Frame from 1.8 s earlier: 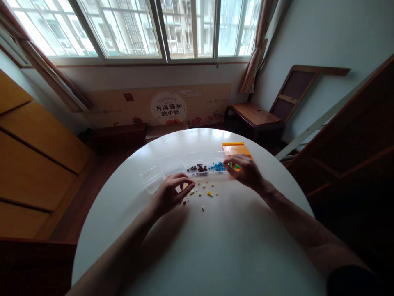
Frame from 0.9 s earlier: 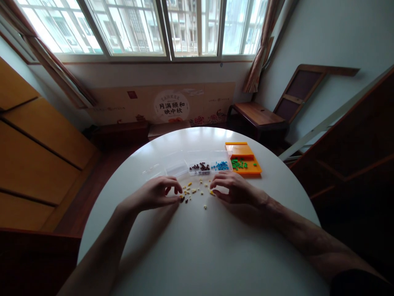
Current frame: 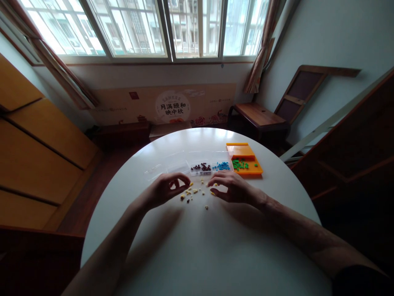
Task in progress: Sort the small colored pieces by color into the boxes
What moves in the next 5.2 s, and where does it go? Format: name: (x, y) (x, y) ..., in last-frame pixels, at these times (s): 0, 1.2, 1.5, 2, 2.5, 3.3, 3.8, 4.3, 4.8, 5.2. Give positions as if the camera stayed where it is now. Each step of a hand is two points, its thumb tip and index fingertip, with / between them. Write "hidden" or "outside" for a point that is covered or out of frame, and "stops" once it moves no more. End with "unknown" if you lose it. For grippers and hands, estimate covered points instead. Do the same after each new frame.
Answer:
small dark brown piece: (189, 184) (204, 168) hidden hidden hidden hidden hidden hidden hidden hidden
small dark brown piece: (182, 200) (182, 200) (181, 198) (194, 180) (201, 169) hidden hidden hidden hidden hidden
small dark brown piece: (188, 201) (188, 201) (188, 201) (188, 201) (188, 201) (188, 200) (192, 182) (196, 180) (203, 167) hidden
left hand: (188, 187)/(189, 186) (179, 202)/(176, 200) (182, 200)/(180, 201) (194, 181)/(193, 184) (191, 194)/(189, 193) (188, 201)/(188, 201) (193, 184)/(192, 186) (195, 181)/(196, 182) (189, 181)/(189, 183) (194, 191)/(193, 188)
right hand: (212, 190)/(209, 190) (204, 167)/(202, 167) (205, 170)/(202, 169) (196, 186)/(197, 181) (202, 170)/(202, 170) (206, 171)/(202, 170) (196, 184)/(197, 179) (197, 181)/(197, 182) (205, 168)/(203, 169) (208, 167)/(204, 165)

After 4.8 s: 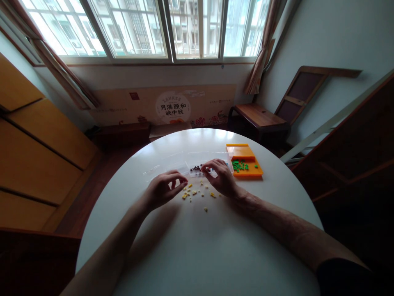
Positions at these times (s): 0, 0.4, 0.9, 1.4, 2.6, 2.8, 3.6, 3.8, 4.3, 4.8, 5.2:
small cream piece: (202, 184) (202, 184) (202, 184) (202, 184) (200, 183) (200, 183) (194, 183) (195, 183) (176, 173) hidden hidden
small cream piece: (207, 187) (207, 187) (207, 187) (207, 187) hidden hidden hidden hidden hidden (198, 178) (194, 181)
left hand: (186, 184)/(187, 186) (192, 194)/(191, 191) (192, 192)/(191, 192) (176, 172)/(175, 174) (176, 177)/(176, 177) (176, 179)/(176, 178) (192, 185)/(192, 184) (192, 186)/(193, 185) (175, 173)/(175, 173) (181, 177)/(181, 174) (193, 184)/(191, 181)
right hand: (204, 170)/(202, 172) (207, 169)/(203, 167) (205, 172)/(202, 170) (205, 173)/(202, 172) (201, 184)/(202, 185) (202, 184)/(203, 186) (196, 184)/(196, 184) (196, 184)/(196, 184) (203, 182)/(200, 179) (199, 180)/(199, 180) (194, 182)/(195, 184)

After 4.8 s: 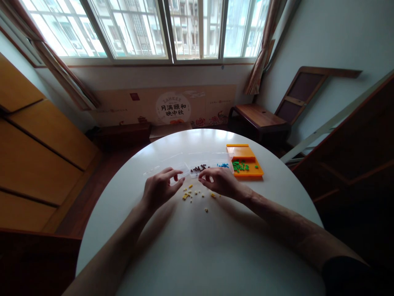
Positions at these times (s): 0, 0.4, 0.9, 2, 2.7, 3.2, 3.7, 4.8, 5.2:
small cream piece: (199, 178) (196, 181) (192, 181) (178, 172) hidden hidden hidden hidden hidden
small cream piece: (199, 192) (199, 192) (199, 192) (199, 192) (200, 187) (176, 172) hidden hidden hidden
small cream piece: (203, 196) (203, 196) (203, 196) (203, 196) (203, 196) (203, 194) (203, 193) (179, 173) hidden
left hand: (183, 178)/(182, 175) (194, 184)/(193, 181) (189, 182)/(191, 181) (178, 173)/(176, 173) (198, 188)/(198, 188) (174, 172)/(174, 172) (174, 173)/(174, 172) (178, 174)/(178, 174) (172, 172)/(173, 173)
right hand: (200, 180)/(200, 180) (195, 182)/(196, 184) (199, 180)/(198, 182) (207, 184)/(207, 184) (204, 187)/(201, 186) (205, 197)/(203, 192) (205, 192)/(204, 194) (205, 207)/(204, 200) (204, 206)/(202, 208)

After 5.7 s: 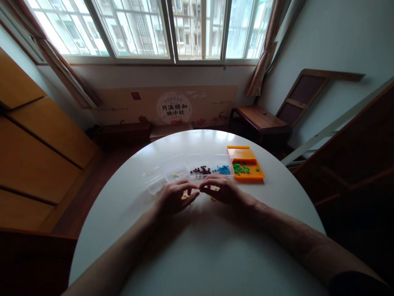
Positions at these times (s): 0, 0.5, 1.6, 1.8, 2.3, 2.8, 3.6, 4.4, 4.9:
left hand: (197, 194)/(198, 192) (196, 191)/(197, 192) (193, 186)/(194, 186) (199, 187)/(201, 187) (199, 190)/(199, 190) (172, 175)/(173, 176) (189, 191)/(186, 189) (186, 184)/(187, 184) (178, 175)/(177, 176)
right hand: (202, 190)/(199, 190) (201, 192)/(203, 190) (200, 189)/(199, 190) (200, 188)/(199, 188) (200, 187)/(200, 188) (197, 199)/(194, 197) (200, 195)/(197, 196) (199, 193)/(200, 197) (200, 192)/(199, 194)

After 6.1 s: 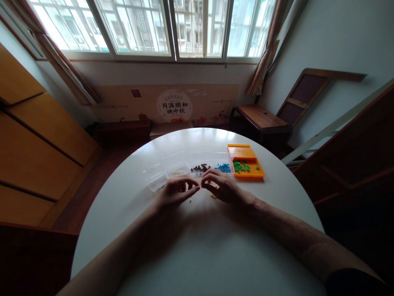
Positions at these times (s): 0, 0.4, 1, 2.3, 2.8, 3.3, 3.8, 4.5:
small cream piece: (201, 186) (176, 171) hidden hidden hidden hidden hidden hidden
small cream piece: hidden hidden hidden (206, 189) (200, 186) (176, 172) hidden hidden
small cream piece: hidden (222, 196) (222, 196) (222, 196) (222, 196) (217, 195) (212, 194) (203, 186)
left hand: (200, 187)/(199, 188) (176, 171)/(176, 172) (172, 170)/(171, 171) (201, 193)/(202, 191) (197, 187)/(198, 189) (175, 170)/(175, 173) (178, 171)/(177, 175) (200, 186)/(202, 186)
right hand: (202, 185)/(203, 186) (212, 185)/(213, 187) (214, 195)/(213, 193) (208, 188)/(206, 187) (210, 186)/(207, 184) (219, 200)/(215, 199) (213, 195)/(214, 196) (204, 189)/(207, 185)

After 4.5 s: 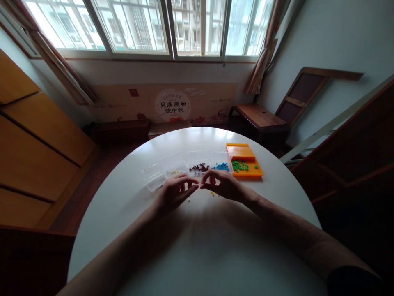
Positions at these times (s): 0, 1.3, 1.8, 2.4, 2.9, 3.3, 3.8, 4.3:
small cream piece: (200, 186) (198, 189) (172, 170) hidden hidden hidden hidden hidden
left hand: (197, 186)/(199, 186) (195, 191)/(197, 192) (171, 169)/(171, 170) (180, 187)/(182, 187) (178, 181)/(178, 183) (174, 175)/(174, 176) (182, 192)/(183, 195) (177, 176)/(177, 176)

